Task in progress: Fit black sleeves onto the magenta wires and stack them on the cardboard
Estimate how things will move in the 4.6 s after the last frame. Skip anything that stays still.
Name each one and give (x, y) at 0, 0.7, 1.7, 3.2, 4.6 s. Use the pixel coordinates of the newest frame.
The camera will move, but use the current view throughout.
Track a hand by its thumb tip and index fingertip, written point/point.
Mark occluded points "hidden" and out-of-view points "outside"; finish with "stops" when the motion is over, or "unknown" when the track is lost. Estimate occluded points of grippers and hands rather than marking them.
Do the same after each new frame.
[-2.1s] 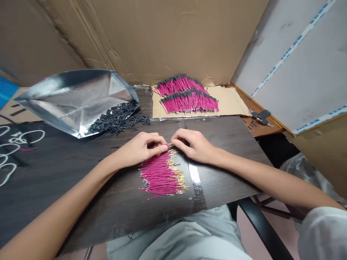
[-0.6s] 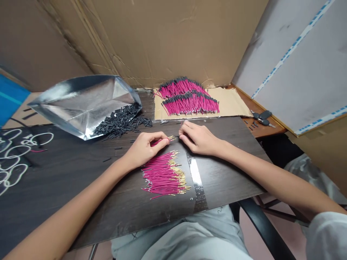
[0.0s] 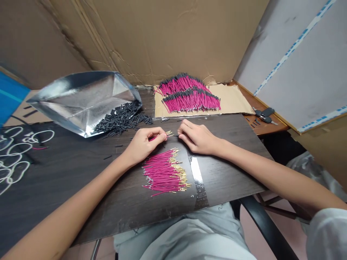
left hand: (169, 136)/(165, 144) (170, 139)/(165, 146) (171, 139)/(167, 145) (173, 140)/(168, 146) (174, 141)/(169, 147)

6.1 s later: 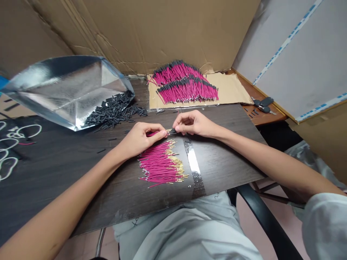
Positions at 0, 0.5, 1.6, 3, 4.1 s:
small bunch of magenta wires: (157, 133) (159, 134) (161, 130) (156, 134) (162, 127)
small bunch of black sleeves: (173, 131) (173, 132) (172, 128) (168, 131) (172, 124)
left hand: (169, 134)/(165, 140) (168, 134)/(164, 141) (172, 131)/(167, 137) (163, 127)/(162, 142) (170, 124)/(175, 133)
right hand: (174, 132)/(176, 130) (173, 131)/(177, 131) (172, 128)/(177, 137) (166, 128)/(174, 133) (172, 119)/(175, 126)

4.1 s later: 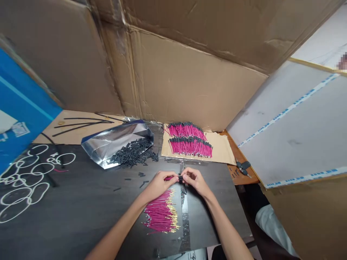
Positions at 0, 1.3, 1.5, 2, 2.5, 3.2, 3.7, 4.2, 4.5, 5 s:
small bunch of magenta wires: (172, 178) (173, 176) (172, 176) (173, 174) (173, 174) (167, 160) (167, 159) (166, 157) (165, 159) (165, 160)
small bunch of black sleeves: (181, 178) (178, 176) (177, 175) (179, 175) (176, 174) (170, 160) stops
left hand: (180, 178)/(180, 184) (178, 177)/(172, 178) (178, 178)/(172, 179) (178, 177)/(173, 178) (178, 175)/(174, 177) (171, 161)/(168, 164) (171, 162)/(167, 163) (171, 161)/(167, 159) (170, 161)/(166, 161) (170, 161)/(166, 162)
right hand: (182, 176)/(181, 178) (181, 176)/(180, 174) (180, 177)/(178, 174) (182, 176)/(178, 173) (177, 176)/(176, 172) (170, 160)/(169, 160) (171, 157)/(171, 150) (171, 155)/(168, 151) (171, 158)/(167, 155) (170, 160)/(171, 157)

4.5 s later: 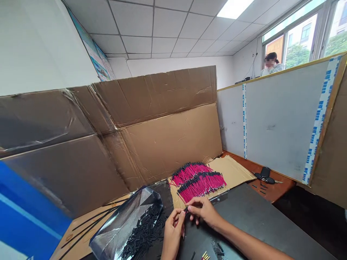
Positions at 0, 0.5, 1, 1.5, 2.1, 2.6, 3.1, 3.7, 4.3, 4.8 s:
left hand: (187, 212)/(186, 216) (187, 212)/(187, 218) (186, 211)/(186, 217) (189, 212)/(189, 217) (188, 212)/(190, 220) (189, 212)/(190, 220) (189, 212)/(189, 219) (189, 214)/(189, 220) (189, 214)/(190, 210) (186, 212)/(189, 214)
right hand: (187, 209)/(185, 208) (187, 210)/(189, 208) (186, 212)/(186, 209) (187, 210)/(188, 209) (190, 206)/(189, 209) (190, 208)/(190, 210) (190, 206)/(188, 209) (190, 210)/(189, 214) (185, 216)/(189, 225) (194, 198)/(197, 203)

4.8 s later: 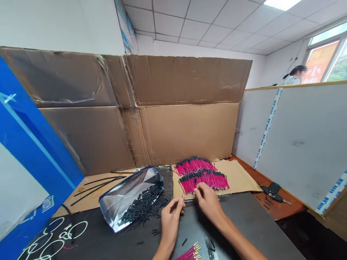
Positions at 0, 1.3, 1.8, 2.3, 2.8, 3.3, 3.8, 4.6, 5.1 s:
small bunch of magenta wires: (182, 201) (180, 203) (176, 201) (177, 202) (178, 201) (185, 205) (189, 203) (189, 204) (186, 205)
black sleeve: hidden hidden hidden (202, 222) (200, 206) (192, 203) (193, 201) (192, 203) (188, 203)
left hand: (185, 200)/(186, 202) (183, 201)/(187, 207) (180, 198)/(181, 205) (182, 199)/(182, 205) (183, 199)/(184, 207) (189, 206)/(192, 213) (192, 205)/(194, 211) (193, 205)/(196, 211) (187, 200)/(190, 203)
right hand: (195, 189)/(195, 195) (193, 197)/(194, 201) (205, 216)/(203, 218) (217, 239)/(212, 243) (208, 218)/(203, 220) (193, 201)/(195, 202) (194, 198)/(197, 199) (193, 203)/(196, 203) (187, 211)/(191, 216)

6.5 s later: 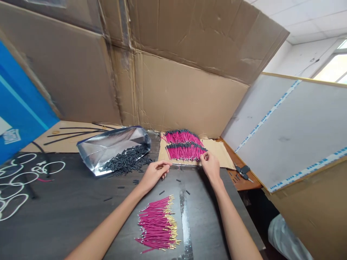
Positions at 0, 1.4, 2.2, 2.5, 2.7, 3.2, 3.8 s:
left hand: (171, 167)/(172, 167) (172, 167)/(173, 166) (172, 167)/(167, 158) (170, 166)/(163, 161) (170, 165)/(164, 159) (165, 160)/(160, 159) (166, 160)/(160, 159)
right hand: (202, 156)/(202, 159) (197, 157)/(197, 160) (172, 173)/(174, 175) stops

